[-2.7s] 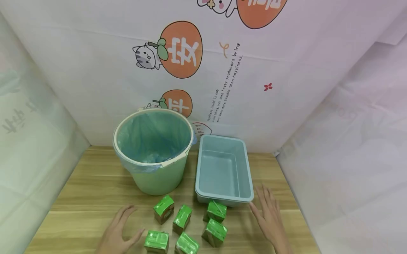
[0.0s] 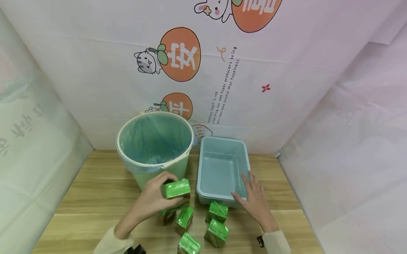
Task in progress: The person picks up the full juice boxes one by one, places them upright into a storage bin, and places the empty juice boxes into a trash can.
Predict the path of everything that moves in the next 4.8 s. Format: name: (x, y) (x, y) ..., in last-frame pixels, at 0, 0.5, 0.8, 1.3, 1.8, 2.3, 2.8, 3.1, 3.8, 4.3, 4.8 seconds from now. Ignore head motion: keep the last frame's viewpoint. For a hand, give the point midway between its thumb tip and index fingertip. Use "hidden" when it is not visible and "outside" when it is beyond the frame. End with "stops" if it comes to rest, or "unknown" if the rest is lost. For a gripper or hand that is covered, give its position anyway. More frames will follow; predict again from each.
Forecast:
green juice box: (178, 193) (212, 175) (217, 173) (216, 183) (216, 187) (215, 187) stops
left hand: (184, 191) (217, 171) (223, 169) (220, 183) (216, 188) (221, 184) (214, 180) (204, 183) (181, 196) (173, 202) (171, 206)

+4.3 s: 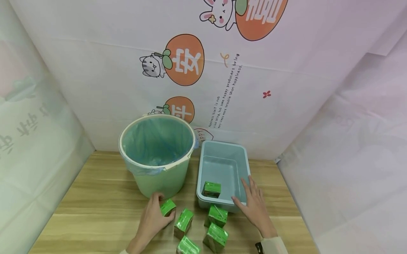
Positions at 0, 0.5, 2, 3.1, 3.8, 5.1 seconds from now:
green juice box: (168, 210) (168, 210) (166, 210) (181, 187) (198, 192) (236, 177)
left hand: (173, 204) (171, 209) (171, 208) (184, 186) (201, 190) (242, 172)

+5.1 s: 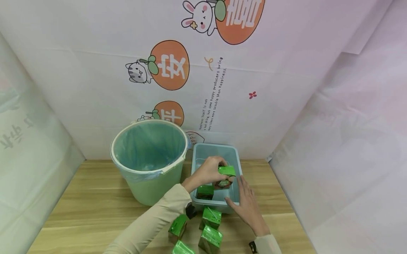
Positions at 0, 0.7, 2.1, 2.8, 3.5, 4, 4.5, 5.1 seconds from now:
green juice box: (225, 176) (226, 191) (223, 194) stops
left hand: (232, 172) (231, 189) (228, 187) (208, 187) (185, 208) (184, 223) (183, 225) (181, 225)

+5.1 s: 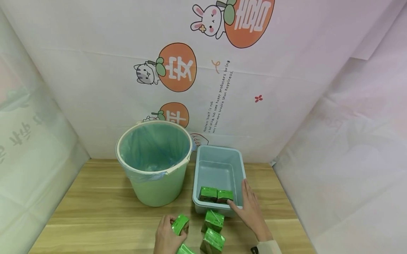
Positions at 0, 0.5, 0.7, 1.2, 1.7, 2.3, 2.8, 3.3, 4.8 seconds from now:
green juice box: (181, 225) (181, 216) (184, 208) (196, 192) (210, 181) (227, 172) (228, 174) (225, 182) (224, 183)
left hand: (184, 226) (185, 217) (186, 210) (198, 192) (213, 179) (233, 168) (234, 171) (229, 178) (229, 176)

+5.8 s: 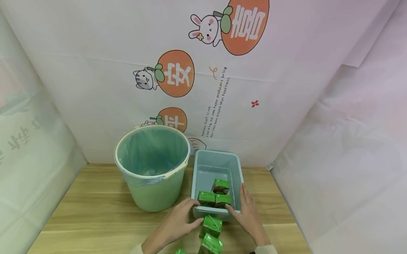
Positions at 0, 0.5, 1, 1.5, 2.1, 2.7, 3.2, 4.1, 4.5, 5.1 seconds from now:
green juice box: (180, 252) (180, 252) (183, 253) (181, 251) (179, 251) (184, 249) (184, 239) (204, 192) (213, 178) (212, 175)
left hand: (207, 213) (198, 241) outside outside outside (193, 253) (192, 237) (211, 188) (220, 174) (219, 171)

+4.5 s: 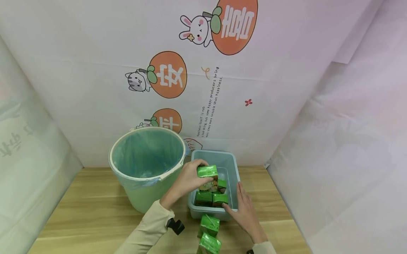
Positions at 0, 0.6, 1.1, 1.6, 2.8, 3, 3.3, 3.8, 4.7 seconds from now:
green juice box: (208, 177) (207, 174) (205, 179) (206, 183) stops
left hand: (215, 173) (214, 170) (211, 176) (208, 183) (212, 180) (214, 177) (218, 172) (205, 168) (143, 160)

